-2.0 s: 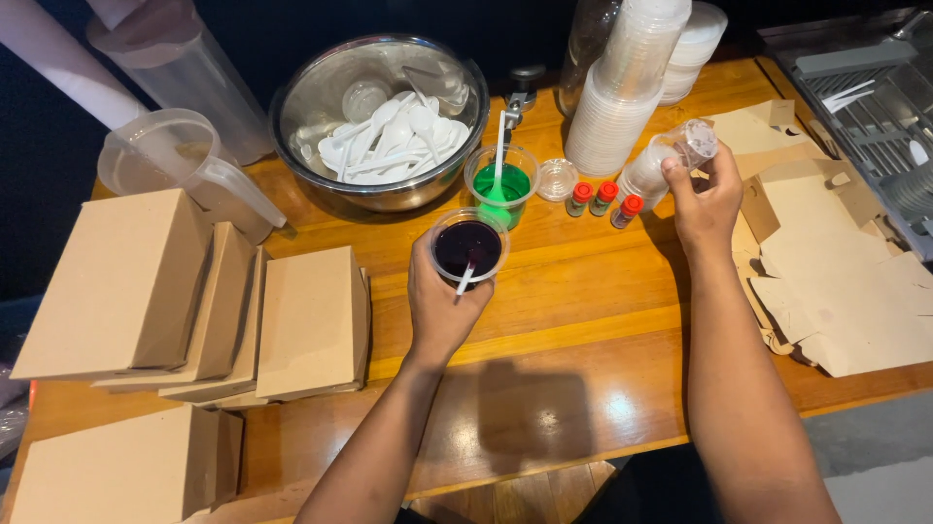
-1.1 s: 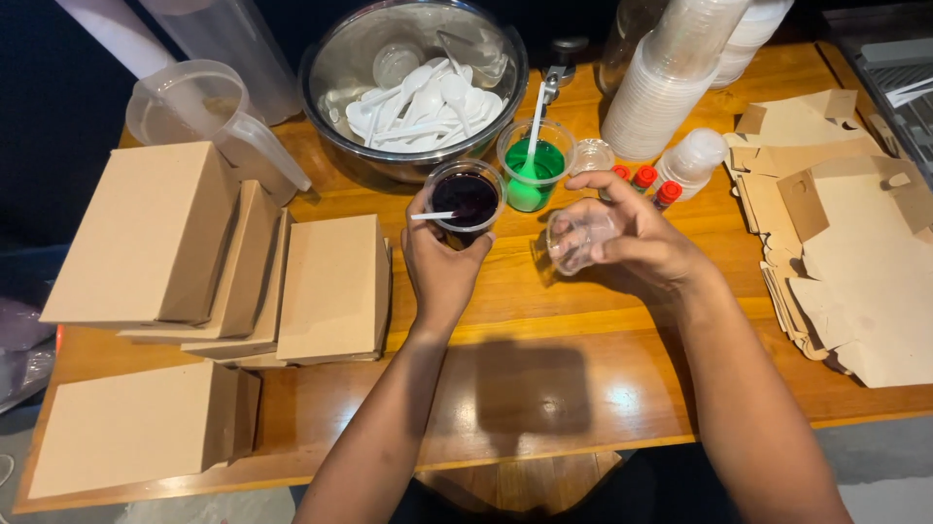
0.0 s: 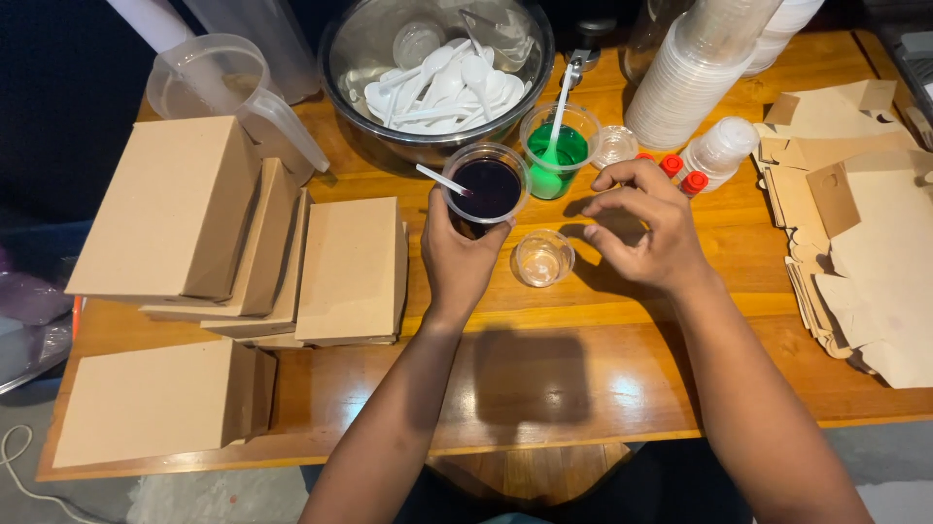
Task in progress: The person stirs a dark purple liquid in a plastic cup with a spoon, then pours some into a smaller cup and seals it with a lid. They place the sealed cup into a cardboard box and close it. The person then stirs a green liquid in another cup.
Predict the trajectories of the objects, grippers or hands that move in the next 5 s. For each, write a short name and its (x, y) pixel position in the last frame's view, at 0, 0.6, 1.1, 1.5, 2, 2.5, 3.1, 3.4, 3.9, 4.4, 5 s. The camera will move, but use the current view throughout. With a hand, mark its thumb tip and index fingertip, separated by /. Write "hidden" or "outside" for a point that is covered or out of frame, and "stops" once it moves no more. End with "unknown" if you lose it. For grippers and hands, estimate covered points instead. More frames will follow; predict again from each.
large clear plastic cup of purple liquid with spoon: (485, 188) (478, 198) (514, 202) (562, 205) (639, 220) (611, 231) (618, 235) (622, 235) (624, 240) (620, 242) (616, 243)
left hand: (513, 225)/(459, 173) (507, 220)/(458, 167) (514, 238)/(481, 173) (573, 295)/(511, 173) (547, 293)/(525, 197) (556, 290)/(528, 204) (552, 295)/(533, 205) (545, 293)/(542, 235) (546, 293)/(541, 243) stops
right hand: (585, 228)/(589, 212) (438, 244)/(443, 157) (481, 262)/(504, 139) (529, 256)/(555, 139) (612, 272)/(630, 163) (595, 272)/(600, 178) (602, 275)/(602, 186) (607, 273)/(604, 182) (615, 279)/(607, 188) (609, 280)/(601, 194) (604, 281)/(597, 195)

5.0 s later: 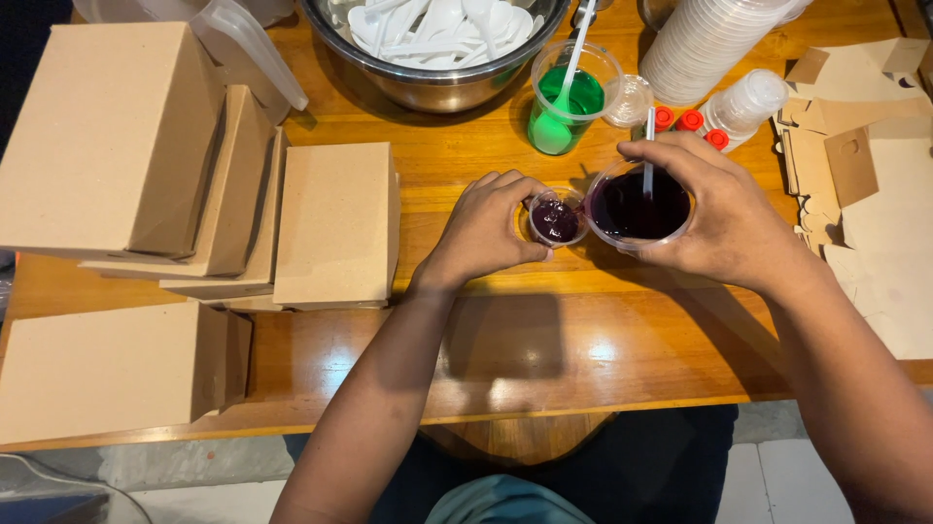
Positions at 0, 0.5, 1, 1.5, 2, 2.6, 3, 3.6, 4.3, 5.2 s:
large clear plastic cup of purple liquid with spoon: (639, 205) (638, 206) (637, 205) (636, 205) (639, 126) (458, 104) (457, 119) (459, 134) (468, 144) (468, 144)
small clear plastic cup: (557, 218) (557, 218) (557, 218) (558, 219) (559, 219) (535, 240) (578, 212) (578, 217) (571, 225) (571, 225)
small clear plastic lid: (627, 100) (627, 100) (627, 100) (627, 100) (627, 100) (627, 100) (627, 100) (627, 100) (626, 90) (754, 96)
left hand: (550, 257)/(550, 202) (550, 257)/(549, 203) (550, 257)/(547, 205) (549, 257)/(548, 203) (548, 257)/(547, 198) (550, 245)/(540, 220) (557, 245)/(546, 207) (562, 255)/(557, 194) (579, 272)/(568, 170) (590, 248)/(561, 153)
right hand: (621, 247)/(623, 149) (625, 251)/(620, 153) (621, 251)/(619, 153) (621, 253)/(617, 151) (587, 184)/(641, 38) (434, 139)/(457, 44) (434, 154)/(464, 61) (438, 169)/(476, 75) (606, 114)/(640, 86) (681, 113)/(774, 13)

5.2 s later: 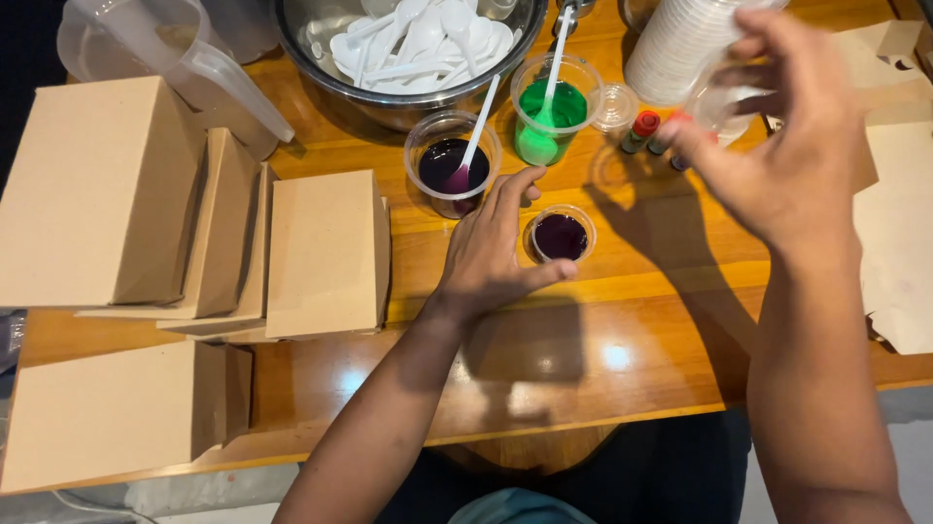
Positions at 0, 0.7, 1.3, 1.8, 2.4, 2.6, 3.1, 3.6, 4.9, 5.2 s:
small clear plastic lid: (720, 108) (566, 234) stops
brown cardboard box: (325, 253) (325, 253) (325, 253) (325, 253) (325, 253) (325, 253) (325, 253) (325, 253) (476, 357) (476, 361)
left hand: (574, 264)/(542, 168) (537, 243)/(525, 229) (544, 242)/(538, 234) (541, 233)/(540, 221) (542, 238)/(549, 211) (541, 241)/(552, 209) (539, 241)/(551, 208) (457, 330)/(377, 294) (504, 429)/(461, 381) outside
right hand: (656, 124)/(738, 21) (547, 268)/(557, 204) (587, 233)/(603, 230) (589, 228)/(597, 215) (593, 226)/(583, 204) (594, 227)/(577, 201) (592, 225)/(578, 191) (710, 167)/(661, 233) (694, 357)/(678, 279) (753, 505)/(706, 384)

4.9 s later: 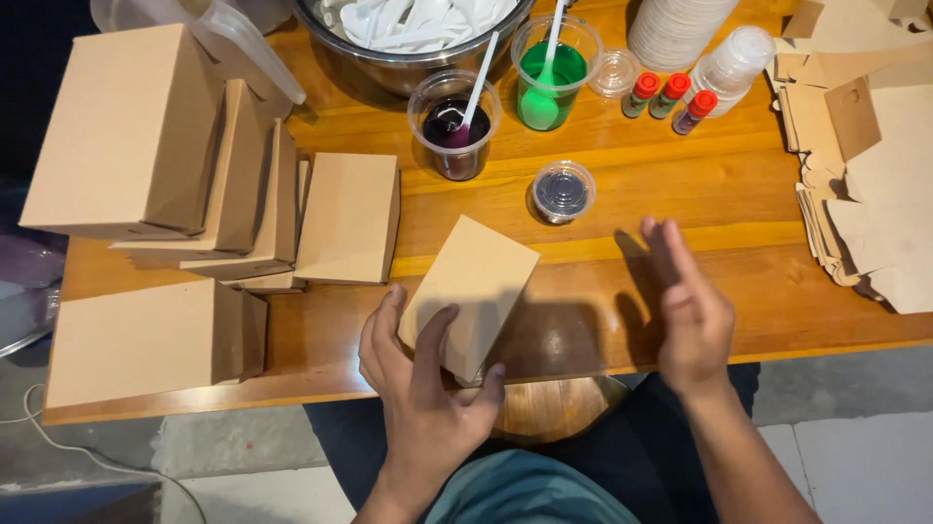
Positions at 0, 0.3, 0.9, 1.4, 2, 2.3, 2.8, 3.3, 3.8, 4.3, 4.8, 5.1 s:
small clear plastic cup: (561, 195) (561, 195) (561, 195) (561, 195) (561, 195) (561, 195) (559, 199) (591, 186) (665, 237) (650, 256) (675, 259) (669, 287)
small clear plastic lid: (563, 191) (563, 191) (563, 191) (563, 191) (563, 191) (563, 191) (560, 194) (594, 181) (667, 234) (651, 253) (678, 257) (671, 286)
brown cardboard box: (469, 295) (469, 297) (488, 282) (495, 279) (498, 285) (476, 278) (478, 278) (476, 274) (472, 269) (487, 273) stops
left hand: (495, 363)/(454, 313) (664, 481)/(688, 471) (536, 348)/(486, 303) (517, 316)/(472, 283) (490, 290)/(470, 283) (428, 255)/(442, 202) (458, 278)/(459, 207) (436, 261)/(439, 202) (425, 258)/(432, 198) (462, 259)/(449, 197) (596, 493)/(607, 455) (575, 324)/(605, 293)
right hand: (675, 292)/(666, 226) (720, 419)/(686, 319) (558, 397)/(547, 370) (527, 387)/(520, 348) (527, 379)/(524, 333) (543, 364)/(529, 321) (582, 234)/(543, 202) (600, 222)/(578, 178) (675, 273)/(651, 216) (647, 294)/(634, 227) (665, 295)/(650, 229) (662, 324)/(639, 261)

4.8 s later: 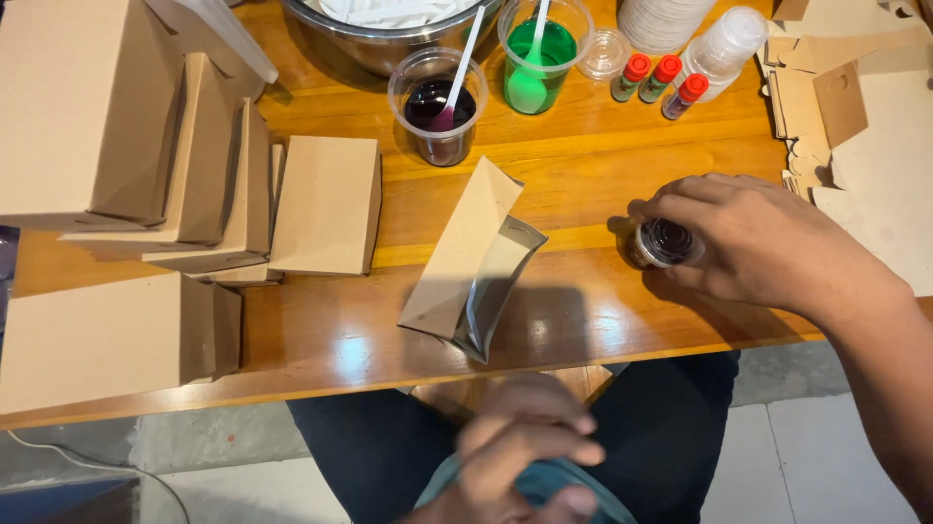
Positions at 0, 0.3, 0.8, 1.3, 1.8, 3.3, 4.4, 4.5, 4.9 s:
small clear plastic cup: (665, 243) (659, 272) (625, 288) (645, 287) (655, 283) (482, 255) (506, 259) stops
small clear plastic lid: (668, 240) (662, 270) (627, 287) (647, 284) (657, 280) (483, 252) (506, 256) stops
brown cardboard box: (474, 262) (474, 262) (474, 262) (474, 262) (474, 262) (447, 247) (476, 253) stops
left hand: (587, 490)/(598, 449) (563, 311)/(593, 278) (587, 260)/(621, 255) (580, 259)/(617, 255) (608, 285)/(625, 282) (403, 323)/(415, 312) (420, 324)/(425, 310) (429, 331)/(428, 323) (421, 322)/(426, 303)
right hand: (654, 279)/(640, 212) (652, 310)/(630, 245) (626, 330)/(604, 274) (640, 330)/(614, 258) (652, 319)/(640, 255) (489, 275)/(503, 256) (534, 224)/(504, 172) (543, 215)/(503, 181) (547, 186)/(489, 160)

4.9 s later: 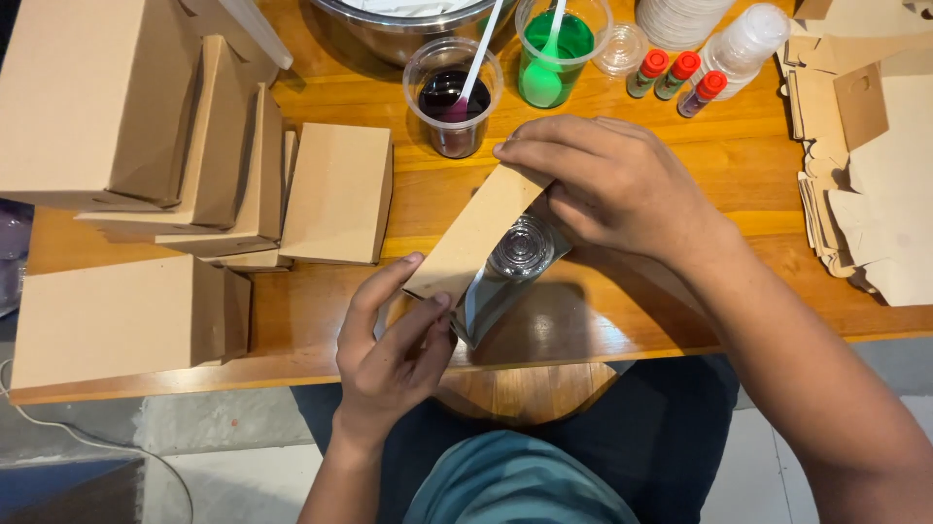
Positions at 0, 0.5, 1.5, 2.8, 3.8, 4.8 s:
brown cardboard box: (488, 245) (500, 254) (500, 252) (490, 249) (499, 243) (26, 340)
left hand: (434, 314)/(439, 294) (468, 333)/(489, 315) (453, 326)/(488, 316) (475, 336)/(483, 320) (453, 313)/(444, 280) outside
right hand: (563, 181)/(507, 153) (583, 231)/(569, 213) (479, 338)/(499, 353) (510, 358)/(474, 360) (543, 254)/(565, 218) (194, 458)/(207, 307)

